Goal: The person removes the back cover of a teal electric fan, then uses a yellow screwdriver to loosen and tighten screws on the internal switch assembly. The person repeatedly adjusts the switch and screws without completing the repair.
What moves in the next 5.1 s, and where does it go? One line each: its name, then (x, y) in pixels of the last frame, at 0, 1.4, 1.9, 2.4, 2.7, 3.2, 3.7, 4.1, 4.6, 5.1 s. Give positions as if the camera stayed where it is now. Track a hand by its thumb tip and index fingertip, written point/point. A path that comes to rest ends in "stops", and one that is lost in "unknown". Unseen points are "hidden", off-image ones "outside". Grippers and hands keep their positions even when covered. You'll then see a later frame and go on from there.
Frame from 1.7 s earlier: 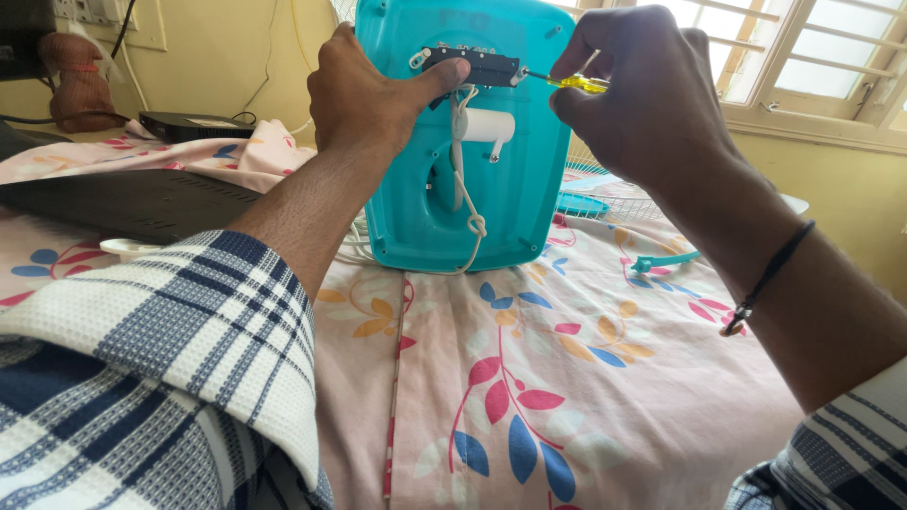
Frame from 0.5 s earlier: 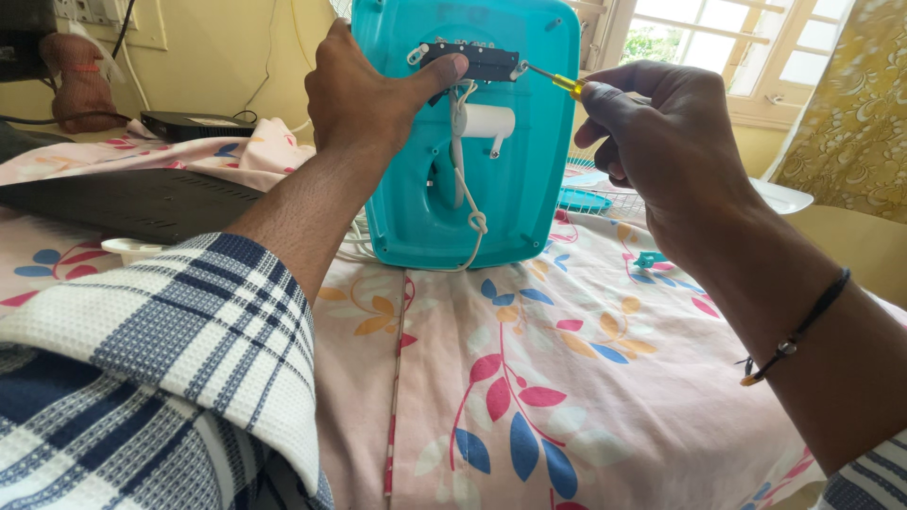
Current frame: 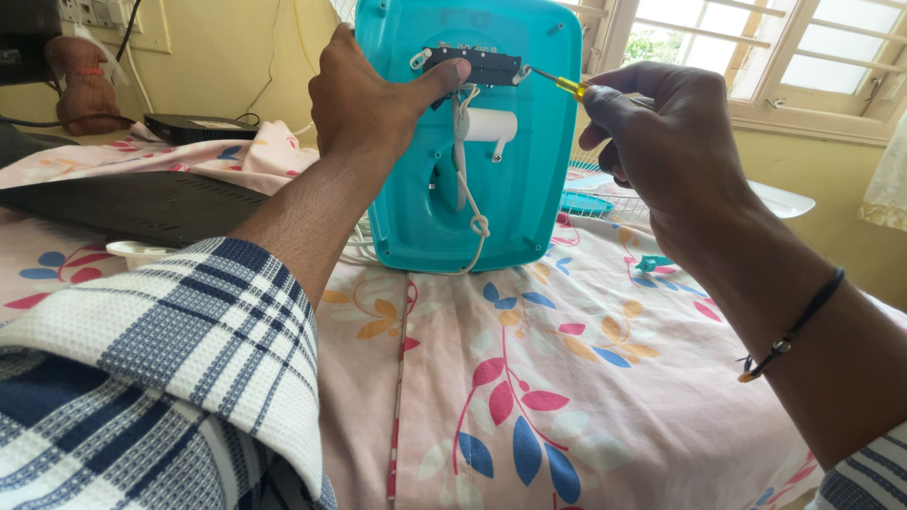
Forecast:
yellow screwdriver: (575, 89) (586, 75) (594, 72) (582, 74) (583, 70) (585, 73) (579, 74) stops
right hand: (591, 95)/(579, 96) (571, 64)/(598, 43) (558, 69)/(577, 53) (563, 89)/(590, 56) (575, 67)/(605, 43) (581, 69)/(589, 45) (571, 85)/(572, 71) (568, 86)/(573, 43) (571, 71)/(593, 61) (579, 86)/(595, 52)

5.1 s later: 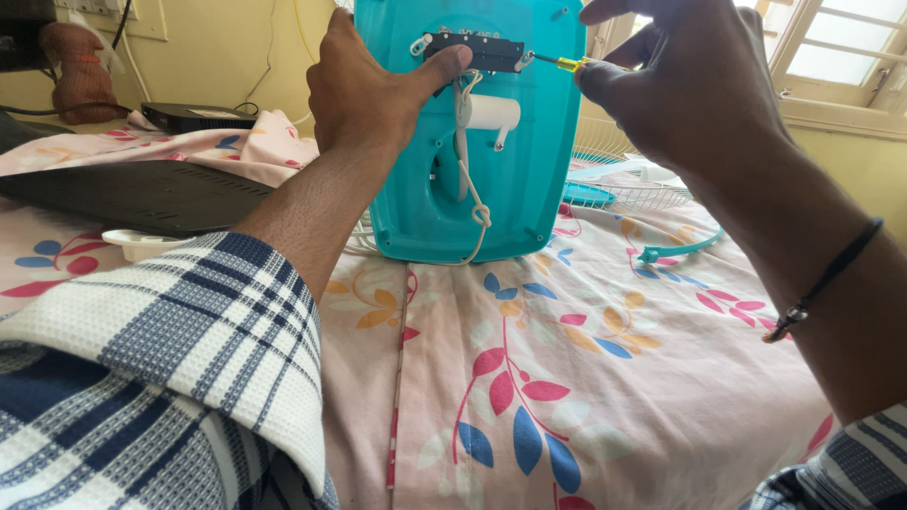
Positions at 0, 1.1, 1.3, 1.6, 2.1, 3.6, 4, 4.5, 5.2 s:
yellow screwdriver: (581, 67) (583, 229) (572, 261) (562, 261) stops
right hand: (585, 77)/(602, 42) (568, 208)/(592, 191) (553, 237)/(570, 218) (600, 133)/(603, 144) (533, 35)/(532, 86) (538, 31)/(541, 69) (532, 47)/(534, 77) (544, 49)/(543, 42) (529, 135)/(528, 149)

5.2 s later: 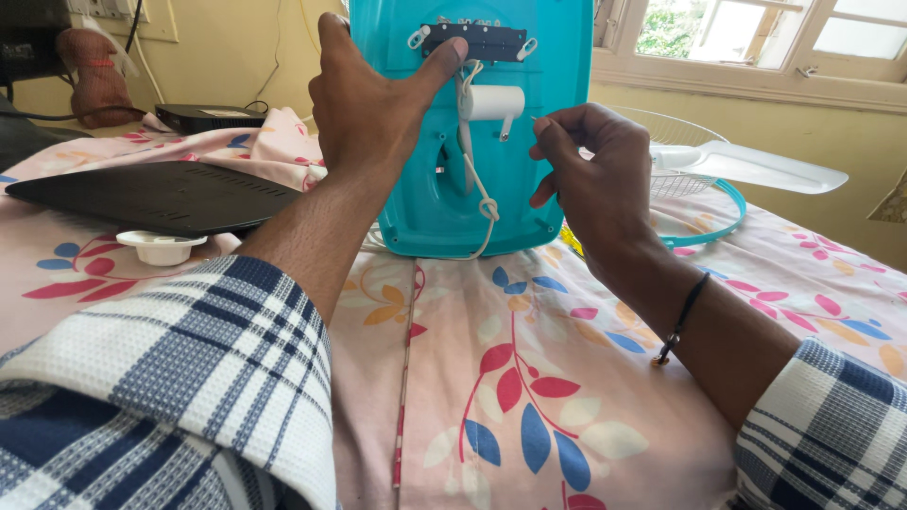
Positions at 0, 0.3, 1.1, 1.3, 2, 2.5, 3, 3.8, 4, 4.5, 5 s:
small metal screw: hidden hidden (494, 141) (429, 167) (216, 255) (211, 270) (209, 274) hidden hidden hidden hidden
left hand: (455, 53)/(367, 30) (419, 55)/(337, 26) (484, 140)/(477, 142) (428, 129)/(420, 140) (197, 256)/(204, 253) (202, 269)/(206, 261) (195, 282)/(198, 273) (177, 260)/(191, 254) (208, 252)/(223, 245) (347, 168)/(354, 149) (484, 107)/outside
right hand: (536, 122)/(534, 136) (538, 123)/(530, 143) (507, 127)/(492, 160) (494, 137)/(483, 168) (425, 205)/(429, 223) (427, 218)/(429, 235) (424, 222)/(428, 238) (440, 205)/(448, 222) (493, 182)/(496, 181) (536, 169)/(532, 168) (525, 175)/(519, 176)

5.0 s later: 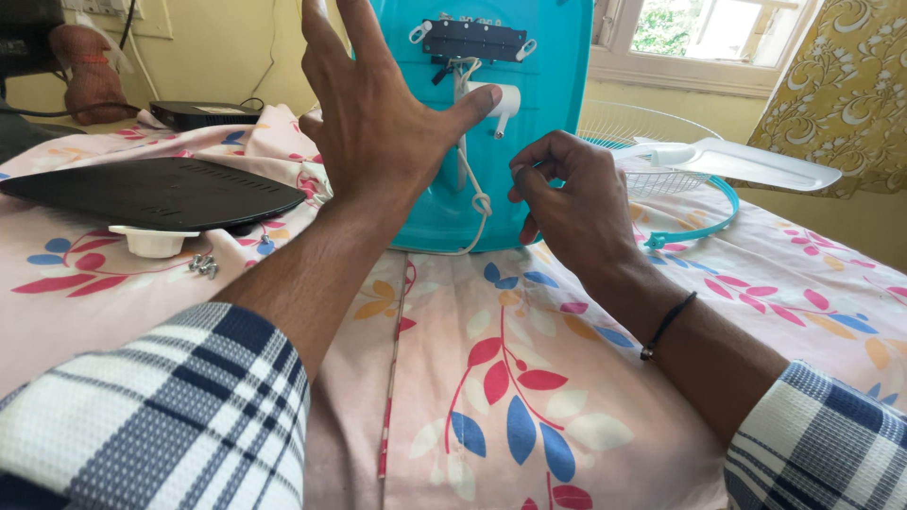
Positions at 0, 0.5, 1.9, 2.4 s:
yellow screwdriver: (568, 258) (568, 258) (560, 151) (555, 164)
left hand: (481, 102)/outside (476, 106)/(345, 6) (476, 113)/(348, 26) (471, 108)/(340, 27)
right hand: (522, 172)/(516, 173) (568, 168)/(569, 166) (564, 153)/(567, 135) (560, 150)/(548, 142)

